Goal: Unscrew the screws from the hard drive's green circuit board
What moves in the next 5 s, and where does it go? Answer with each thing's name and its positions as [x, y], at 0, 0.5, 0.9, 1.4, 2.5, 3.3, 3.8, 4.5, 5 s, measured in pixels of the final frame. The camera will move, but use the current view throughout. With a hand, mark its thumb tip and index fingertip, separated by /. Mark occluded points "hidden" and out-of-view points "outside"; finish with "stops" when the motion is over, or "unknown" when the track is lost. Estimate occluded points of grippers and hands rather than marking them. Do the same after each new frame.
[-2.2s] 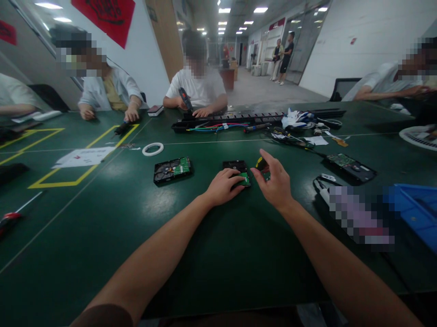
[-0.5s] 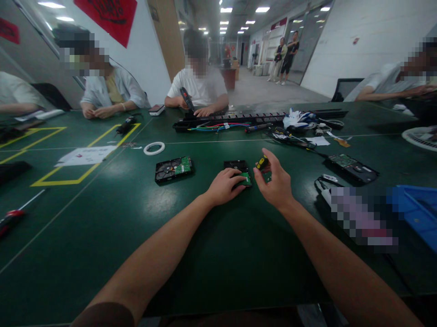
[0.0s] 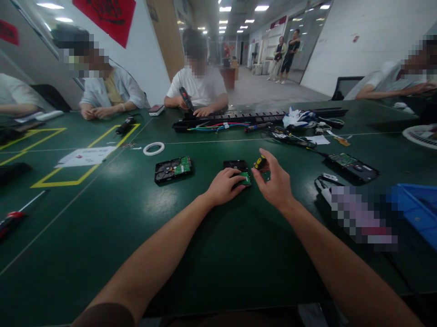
black and yellow screwdriver: [260, 163] [263, 162] [261, 163] [262, 164] [262, 163] [278, 177] [275, 176] stops
left hand: [244, 187]/[245, 179] [244, 187]/[246, 179] [244, 186]/[246, 179] [244, 186]/[246, 180] [244, 186]/[246, 179] [234, 176]/[231, 164] [224, 170]/[226, 166] [223, 172]/[229, 167] [220, 174]/[221, 176]
right hand: [255, 170]/[260, 149] [258, 169]/[263, 146] [254, 170]/[261, 150] [253, 170]/[263, 152] [255, 170]/[262, 150] [274, 178]/[272, 174] [273, 174]/[273, 175] stops

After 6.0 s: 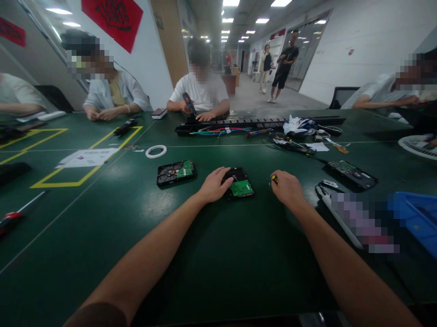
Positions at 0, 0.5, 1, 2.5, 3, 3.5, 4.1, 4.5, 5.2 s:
black and yellow screwdriver: [275, 180] [277, 182] [274, 182] [266, 181] [249, 185] [247, 187] [272, 173] [255, 183] [253, 183]
left hand: [231, 177]/[231, 168] [233, 186]/[228, 173] [236, 211]/[238, 187] [235, 190]/[235, 182] [237, 193]/[235, 182] [236, 192]/[234, 181] [242, 201]/[242, 189] [240, 204]/[241, 192] [241, 205]/[243, 197]
right hand: [274, 180]/[272, 177] [274, 182]/[273, 180] [273, 182]/[270, 181] [263, 180]/[260, 177] [246, 186]/[242, 186] [246, 187]/[243, 185] [266, 172]/[267, 172] [249, 181]/[250, 183] [247, 181]/[247, 183]

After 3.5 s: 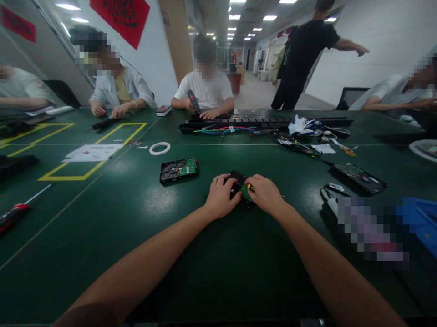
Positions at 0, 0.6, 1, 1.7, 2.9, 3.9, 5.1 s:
black and yellow screwdriver: [251, 187] [277, 174] [258, 183] [256, 184] [248, 189] [251, 190] [251, 194]
left hand: [239, 192]/[238, 181] [245, 201]/[246, 189] [243, 205]/[244, 192] [244, 206]/[246, 197] stops
right hand: [249, 187]/[246, 185] [270, 173]/[271, 173] [252, 182]/[253, 183] [250, 181]/[250, 183] [245, 186]/[246, 188] [249, 189]/[247, 188] [248, 192]/[246, 190]

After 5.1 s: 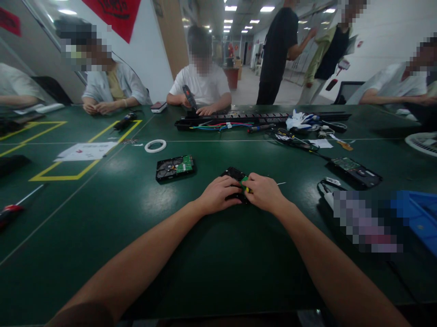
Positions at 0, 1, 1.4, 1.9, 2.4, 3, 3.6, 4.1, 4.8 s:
black and yellow screwdriver: [249, 190] [251, 186] [270, 167] [280, 158] [269, 162] [268, 163] [264, 164] [268, 163] [262, 164]
left hand: [242, 202]/[243, 193] [241, 201]/[242, 192] [224, 175]/[231, 171] [210, 177]/[219, 176] [235, 191]/[241, 187] [241, 198]/[245, 187] stops
right hand: [245, 188]/[243, 186] [248, 184]/[246, 183] [270, 171]/[266, 160] [274, 161]/[280, 146] [260, 165]/[268, 152] [257, 168]/[265, 153] [253, 170]/[263, 150] [257, 168]/[268, 149] [254, 169]/[259, 153]

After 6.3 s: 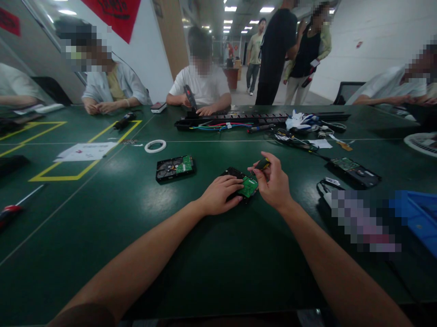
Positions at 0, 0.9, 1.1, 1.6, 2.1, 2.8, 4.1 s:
black and yellow screwdriver: [262, 164] [268, 164] [268, 164] [269, 163] [267, 163] [275, 156] [263, 163]
right hand: [256, 170]/[261, 152] [260, 168]/[268, 150] [260, 168]/[268, 151] [260, 168]/[268, 151] [259, 168]/[268, 150] [266, 165]/[282, 144] [254, 171]/[266, 152]

